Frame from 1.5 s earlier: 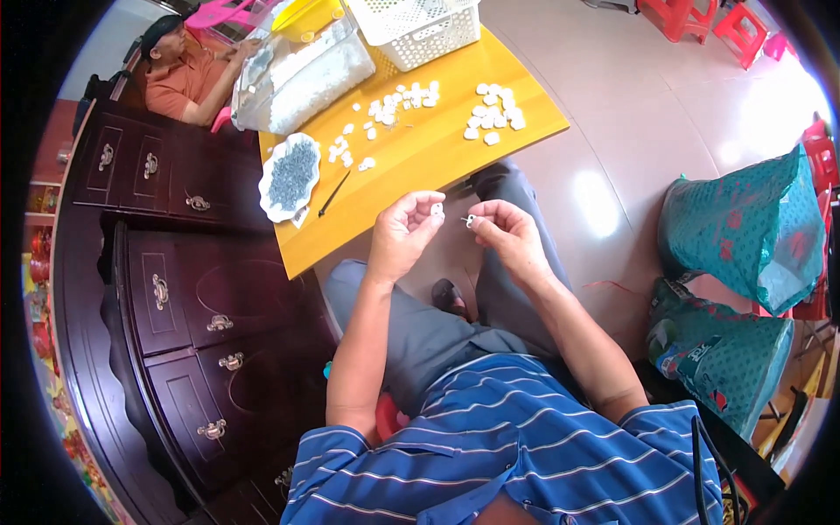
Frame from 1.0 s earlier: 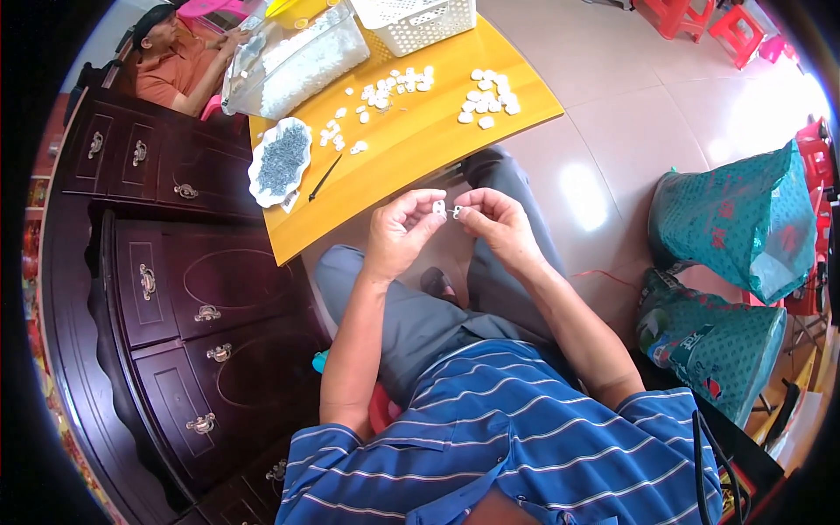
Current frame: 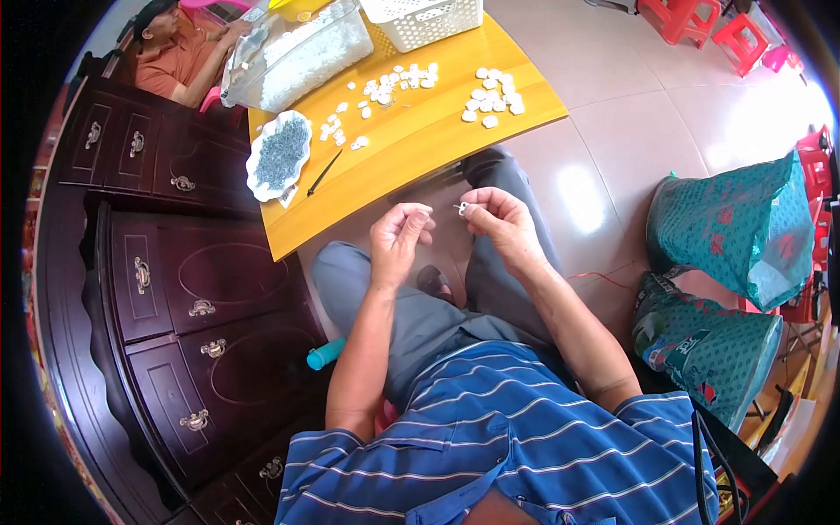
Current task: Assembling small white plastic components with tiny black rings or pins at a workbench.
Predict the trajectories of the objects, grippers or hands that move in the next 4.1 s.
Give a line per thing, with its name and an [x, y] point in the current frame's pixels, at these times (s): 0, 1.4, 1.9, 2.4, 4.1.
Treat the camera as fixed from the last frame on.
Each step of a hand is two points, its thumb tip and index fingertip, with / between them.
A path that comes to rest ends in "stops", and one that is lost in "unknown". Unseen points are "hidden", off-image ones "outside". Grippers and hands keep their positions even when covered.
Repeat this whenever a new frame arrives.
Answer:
white plastic housing: [428, 211] [437, 218] [438, 218] [441, 219] [453, 211]
left hand: [425, 215]/[429, 208] [440, 228]/[440, 205] [441, 228]/[441, 204] [444, 228]/[444, 204] [461, 224]/[456, 192]

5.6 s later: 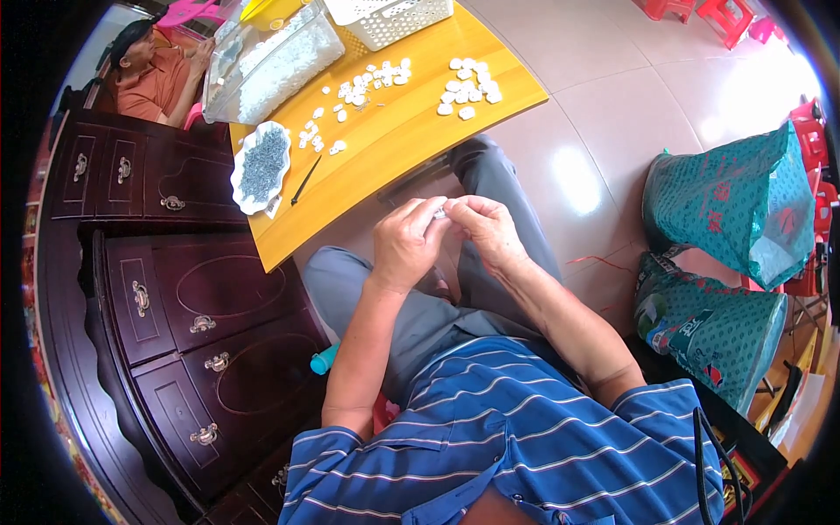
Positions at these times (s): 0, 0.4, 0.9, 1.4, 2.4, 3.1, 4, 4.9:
white plastic housing: [440, 213] [441, 211] [442, 203] [425, 125] hidden hidden hidden hidden
small white plastic insert with pin: [442, 214] [442, 212] [445, 205] [425, 125] hidden hidden hidden hidden
left hand: [445, 218]/[445, 200] [447, 214]/[447, 201] [447, 208]/[445, 193] [433, 131]/[429, 126] [385, 107]/[382, 109] [413, 231]/[415, 232] [440, 239]/[440, 239] [429, 243]/[430, 240]
right hand: [449, 205]/[443, 212] [450, 205]/[444, 210] [454, 197]/[446, 203] [450, 201]/[442, 205] [462, 191]/[455, 194] [392, 102]/[392, 86] [409, 112]/[417, 108] [405, 150]/[412, 147]

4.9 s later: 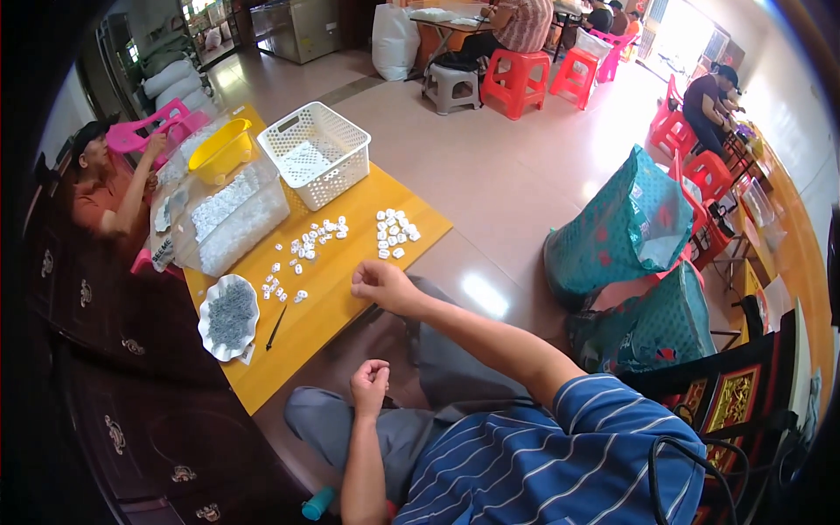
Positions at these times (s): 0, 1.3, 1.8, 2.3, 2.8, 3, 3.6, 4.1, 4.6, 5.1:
small white plastic insert: hidden [404, 334] [403, 335] [403, 335] [416, 315] [418, 316] [415, 314] [415, 323] [416, 313] [416, 313]
thin metal pin: hidden [402, 328] [403, 329] [404, 330] [416, 307] [417, 307] [414, 306] [414, 319] [415, 308] [416, 307]
white plastic housing: hidden hidden hidden hidden hidden hidden [357, 257] [376, 246] stops
left hand: [386, 368]/[386, 366] [394, 334]/[389, 328] [396, 337]/[391, 329] [399, 336]/[391, 324] [341, 264]/[333, 247] [344, 252]/[336, 234] [347, 275]/[336, 262] [343, 279]/[340, 279] [356, 265]/[350, 250] [365, 253]/[360, 252]
right hand: [354, 290]/[359, 287] [407, 334]/[403, 330] [406, 334]/[403, 331] [406, 335]/[404, 332] [418, 313]/[417, 311] [420, 314]/[418, 311] [417, 314]/[416, 311] [417, 320]/[415, 318] [418, 310]/[416, 309] [419, 310]/[417, 309]

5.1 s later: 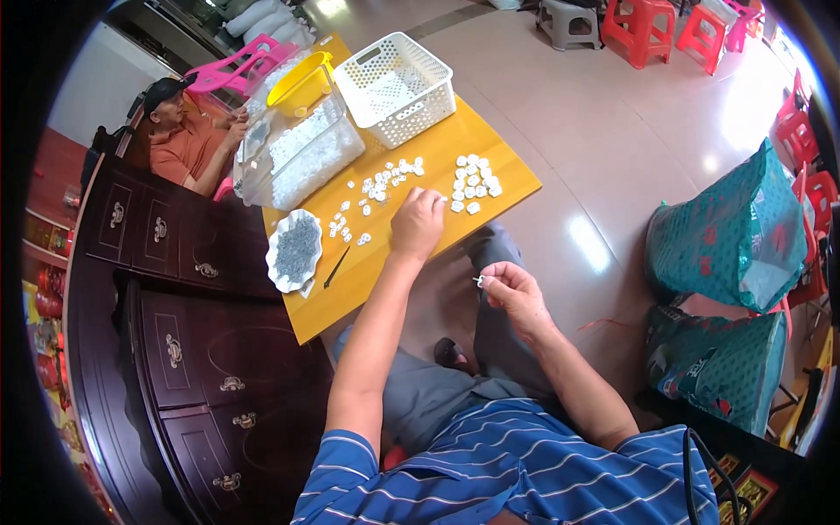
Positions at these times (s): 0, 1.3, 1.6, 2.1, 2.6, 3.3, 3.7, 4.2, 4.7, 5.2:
white plastic housing: [444, 199] [455, 288] [459, 288] [464, 289] [451, 287] [458, 288] [461, 288] [465, 289] stops
left hand: [442, 202]/[437, 200] [458, 287]/[458, 280] [474, 298]/[475, 292] [466, 291]/[469, 277] [451, 284]/[449, 274] [457, 286]/[459, 275] [457, 287]/[460, 277] [462, 286]/[464, 275] [467, 292]/[468, 276] [471, 295]/[472, 273]
right hand: [484, 279]/[483, 277] [484, 280]/[482, 276] [485, 279]/[483, 274] [485, 280]/[481, 276] [480, 284]/[478, 280] stops

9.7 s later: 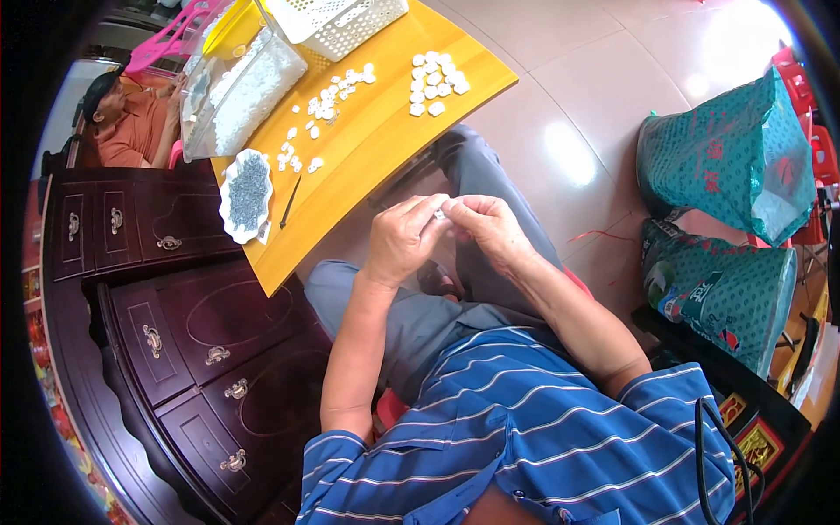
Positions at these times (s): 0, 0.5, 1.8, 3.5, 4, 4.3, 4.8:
left hand: [448, 218]/[447, 197] [451, 215]/[448, 198] [447, 214]/[447, 195] [355, 125]/[348, 110] [350, 132]/[353, 115] [354, 135]/[354, 117] [359, 147]/[363, 127]

